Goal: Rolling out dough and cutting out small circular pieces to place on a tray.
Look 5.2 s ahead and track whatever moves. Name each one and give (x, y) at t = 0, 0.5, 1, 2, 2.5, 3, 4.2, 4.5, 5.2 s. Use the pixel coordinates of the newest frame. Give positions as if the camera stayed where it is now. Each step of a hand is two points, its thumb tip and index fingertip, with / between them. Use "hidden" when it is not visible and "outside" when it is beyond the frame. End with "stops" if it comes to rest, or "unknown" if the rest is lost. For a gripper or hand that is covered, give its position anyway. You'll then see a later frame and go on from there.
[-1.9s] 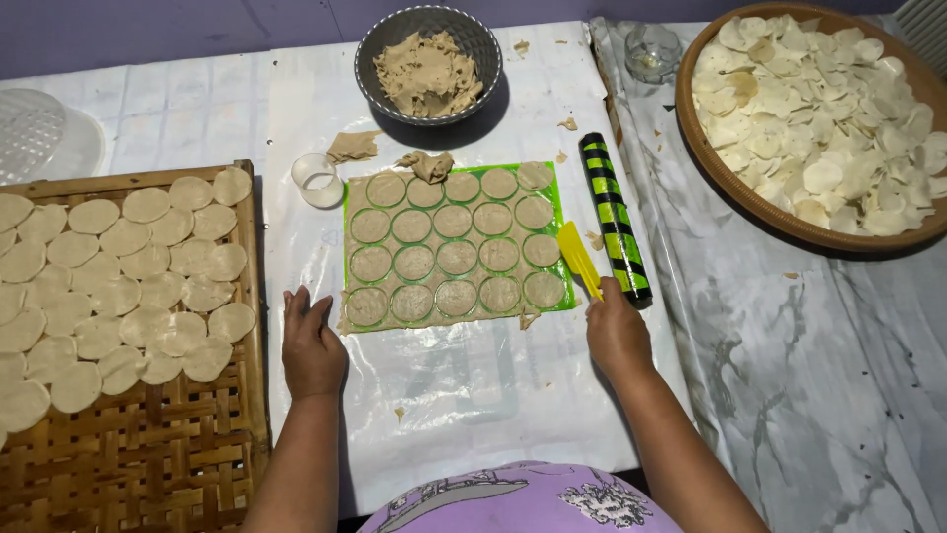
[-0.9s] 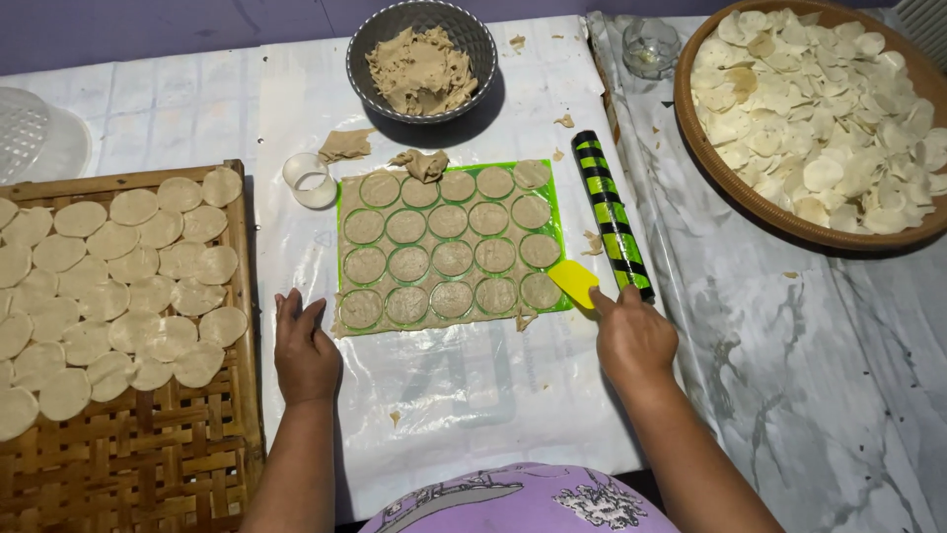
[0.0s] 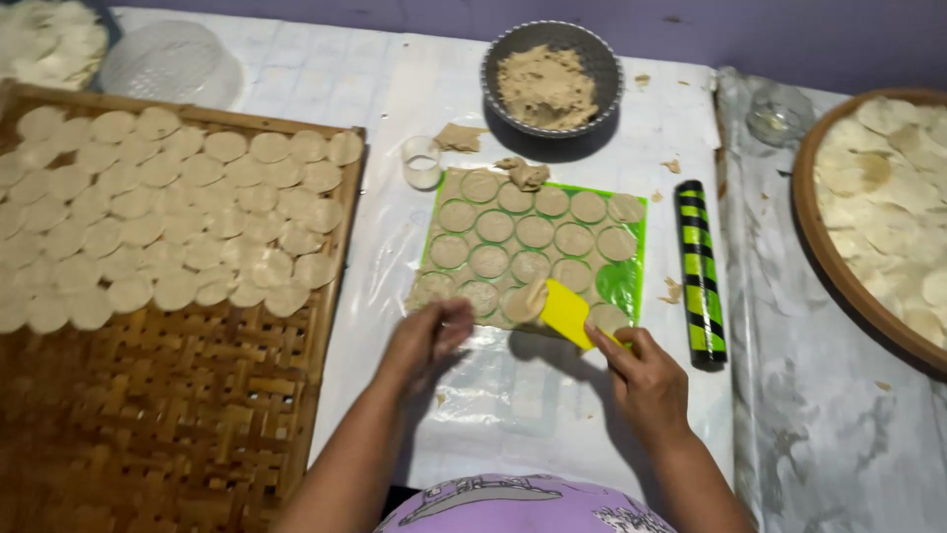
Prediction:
yellow plastic spatula: (577, 321) (495, 351) (492, 347) (599, 310) (656, 295) (652, 283) (455, 339) (462, 341) (466, 343)
round dough piece: (530, 299) (435, 340) (302, 338) (270, 323) stops
round dough piece: (616, 243) (616, 243) (616, 243) (616, 243) (616, 243) (616, 243) (262, 318) (229, 315) (229, 319)
left hand: (438, 301)/(463, 308) (425, 340)/(430, 330) (290, 348)/(294, 333) (233, 321)/(211, 305) (424, 384)/(429, 357) (417, 375)/(420, 350) (273, 332)/(278, 325) (213, 322)/(219, 309) (202, 336)/(171, 311)
right hand: (613, 359)/(587, 327) (536, 378)/(506, 354) (529, 375)/(506, 350) (620, 353)/(611, 322) (665, 319)/(662, 308) (661, 309)/(658, 294) (489, 360)/(473, 343) (493, 362)/(477, 344) (500, 363)/(484, 347)

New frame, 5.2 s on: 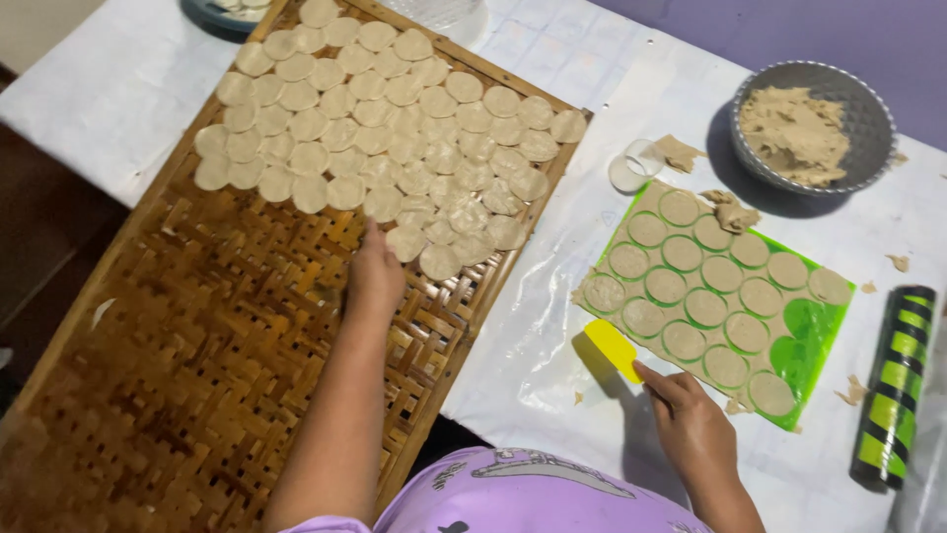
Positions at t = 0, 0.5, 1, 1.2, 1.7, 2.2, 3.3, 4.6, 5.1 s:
yellow plastic spatula: (621, 360) (829, 398) (833, 366) (847, 362) (853, 373) (829, 392) (798, 333) (777, 271) (912, 357)
dough scrap: hidden (800, 349) (824, 323) (826, 321) (834, 332) (792, 362) (770, 294) (758, 217) (758, 217)
left hand: (387, 255)/(369, 222) (550, 339)/(558, 300) (564, 351)/(570, 313) stops
right hand: (653, 396)/(639, 371) (834, 440)/(837, 418) (836, 400)/(838, 381) (851, 392)/(842, 377) (872, 413)/(868, 387) (860, 417)/(852, 400) (818, 367)/(817, 336) (805, 304)/(795, 295) (919, 392)/(923, 380)

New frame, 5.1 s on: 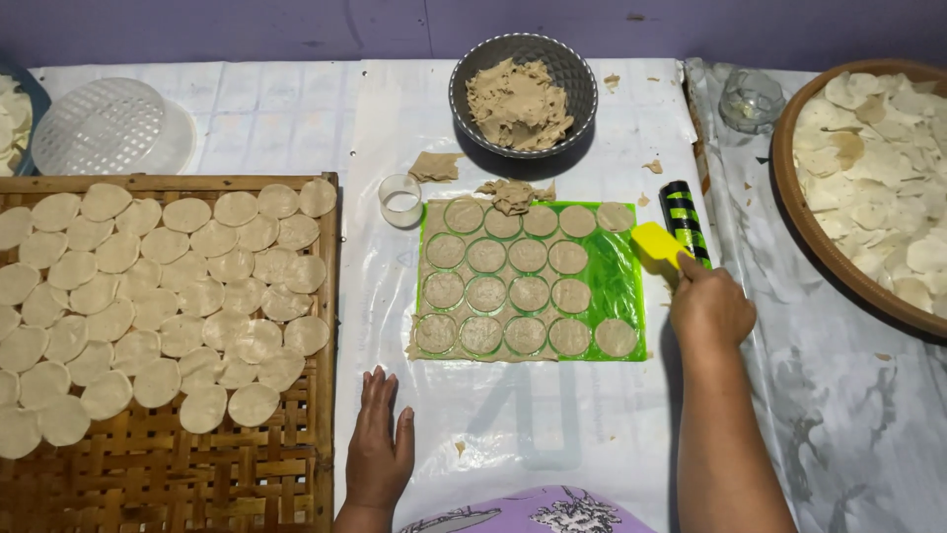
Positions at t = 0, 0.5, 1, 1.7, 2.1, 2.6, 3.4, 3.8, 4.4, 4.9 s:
yellow plastic spatula: (667, 252) (645, 244) (645, 241) (480, 344) (450, 361) (459, 368) (504, 357) (640, 311) (615, 299) (454, 390)
round dough piece: (614, 216) (614, 216) (614, 216) (424, 335) (356, 367) (185, 393) (217, 395) stops
round dough piece: (570, 295) (570, 295) (570, 295) (570, 295) (570, 295) (570, 295) (570, 295) (570, 295) (576, 278) (402, 397)
left hand: (406, 415)/(393, 378) (404, 416)/(391, 379) (401, 416)/(387, 380) (383, 339)/(421, 336) (345, 381)/(345, 372) (160, 417)/(156, 403) (172, 428)/(89, 427) (356, 397)/(339, 372) (355, 383)/(352, 361) (394, 387)/(401, 380)
right hand: (684, 277)/(683, 264) (660, 265)/(655, 258) (662, 267)/(658, 255) (528, 359)/(500, 344) (496, 377)/(472, 364) (505, 383)/(484, 370) (544, 378)/(526, 361) (668, 333)/(652, 321) (639, 328)/(631, 309) (502, 404)/(474, 390)

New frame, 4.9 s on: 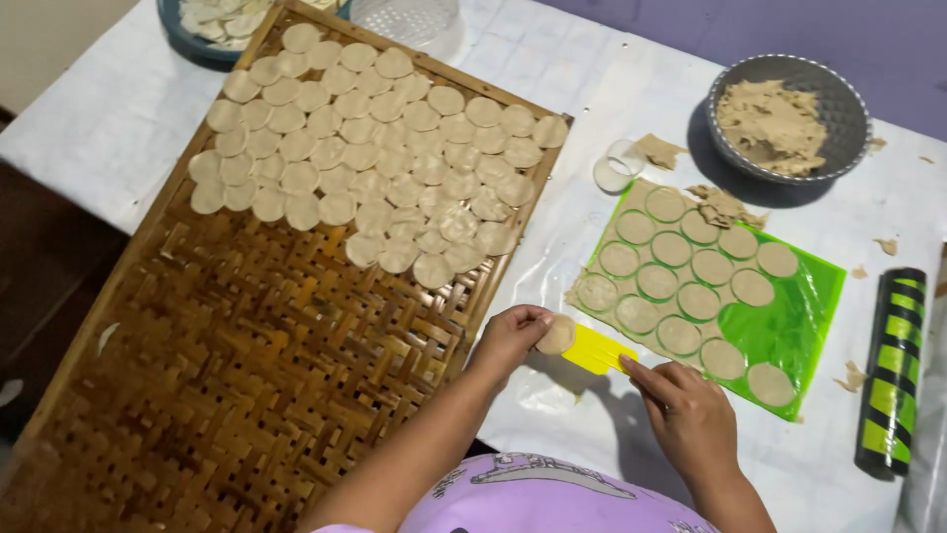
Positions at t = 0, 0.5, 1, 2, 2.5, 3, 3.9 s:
yellow plastic spatula: (604, 354) (598, 350) (611, 352) (809, 329) (622, 341) (601, 338) (802, 332)
round dough piece: (555, 335) (427, 299) (407, 285) (392, 283) (384, 282) stops
round dough piece: (752, 287) (752, 287) (752, 287) (770, 293) (567, 322) (410, 289) (413, 289)
left hand: (546, 323)/(552, 321) (422, 306)/(423, 291) (402, 283)/(396, 263) (454, 289)/(454, 275) (555, 311)/(570, 311) (400, 295)/(400, 283) (373, 289)/(346, 265)
right hand: (644, 391)/(624, 363) (629, 384)/(618, 364) (643, 389)/(633, 368) (821, 365)/(819, 349) (653, 382)/(640, 354) (633, 375)/(621, 352) (818, 377)/(821, 360)

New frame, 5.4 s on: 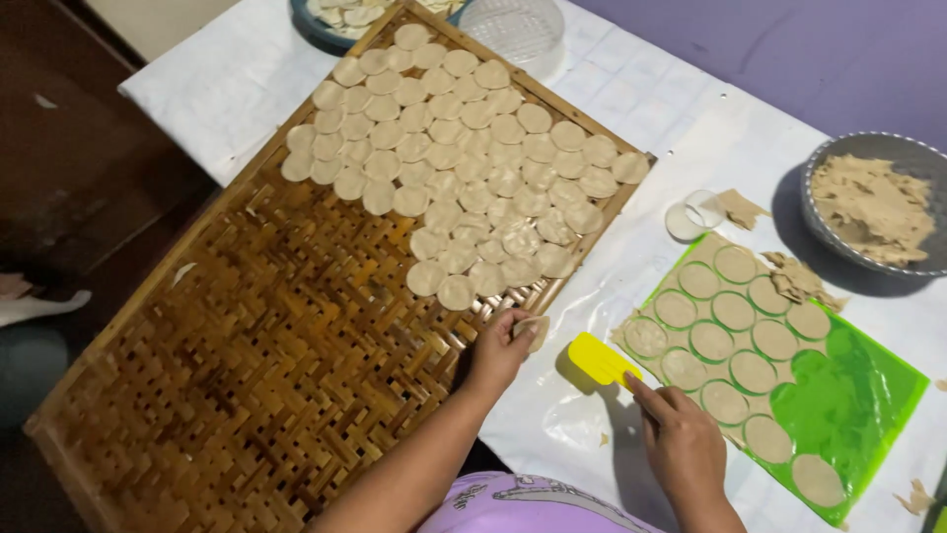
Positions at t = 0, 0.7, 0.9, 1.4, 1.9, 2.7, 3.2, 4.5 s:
yellow plastic spatula: (611, 366) (645, 373) (661, 382) (879, 516) outside (854, 508) (686, 438) (672, 429)
round dough piece: (533, 332) (398, 256) (396, 253) (418, 263) stops
round dough piece: (817, 480) (817, 480) (817, 480) (817, 480) (817, 480) (796, 442) (630, 374) (420, 234)
left hand: (534, 331)/(535, 324) (388, 261)/(393, 252) (387, 259)/(389, 246) (469, 287)/(452, 252) (597, 388)/(611, 350) (633, 386)/(648, 383) (635, 375)/(636, 377) (415, 237)/(403, 214)
right hand: (644, 410)/(630, 381) (676, 419)/(663, 389) (689, 429)/(679, 399) outside outside outside (709, 483)/(704, 465) (702, 475)/(697, 454)

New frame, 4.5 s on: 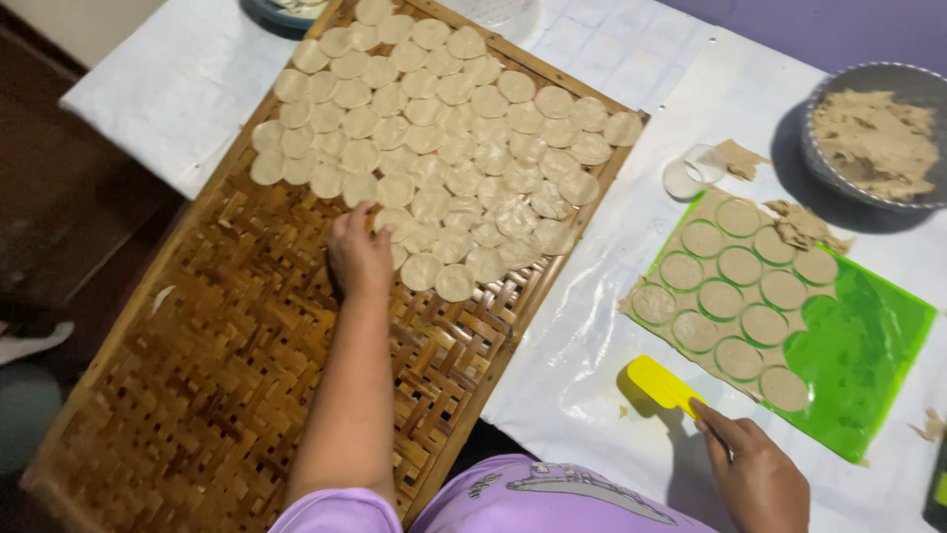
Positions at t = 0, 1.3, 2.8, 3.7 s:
yellow plastic spatula: (672, 391) (802, 409) (846, 422) (846, 422)
round dough piece: (784, 388) (771, 365) (757, 369) (771, 372)
left hand: (387, 228)/(371, 205) (615, 357)/(627, 337) (620, 371)/(631, 362) (635, 367)/(646, 363)
right hand: (705, 433)/(699, 412) (841, 465)/(850, 442) (749, 372)/(763, 378) (809, 379)/(809, 368)

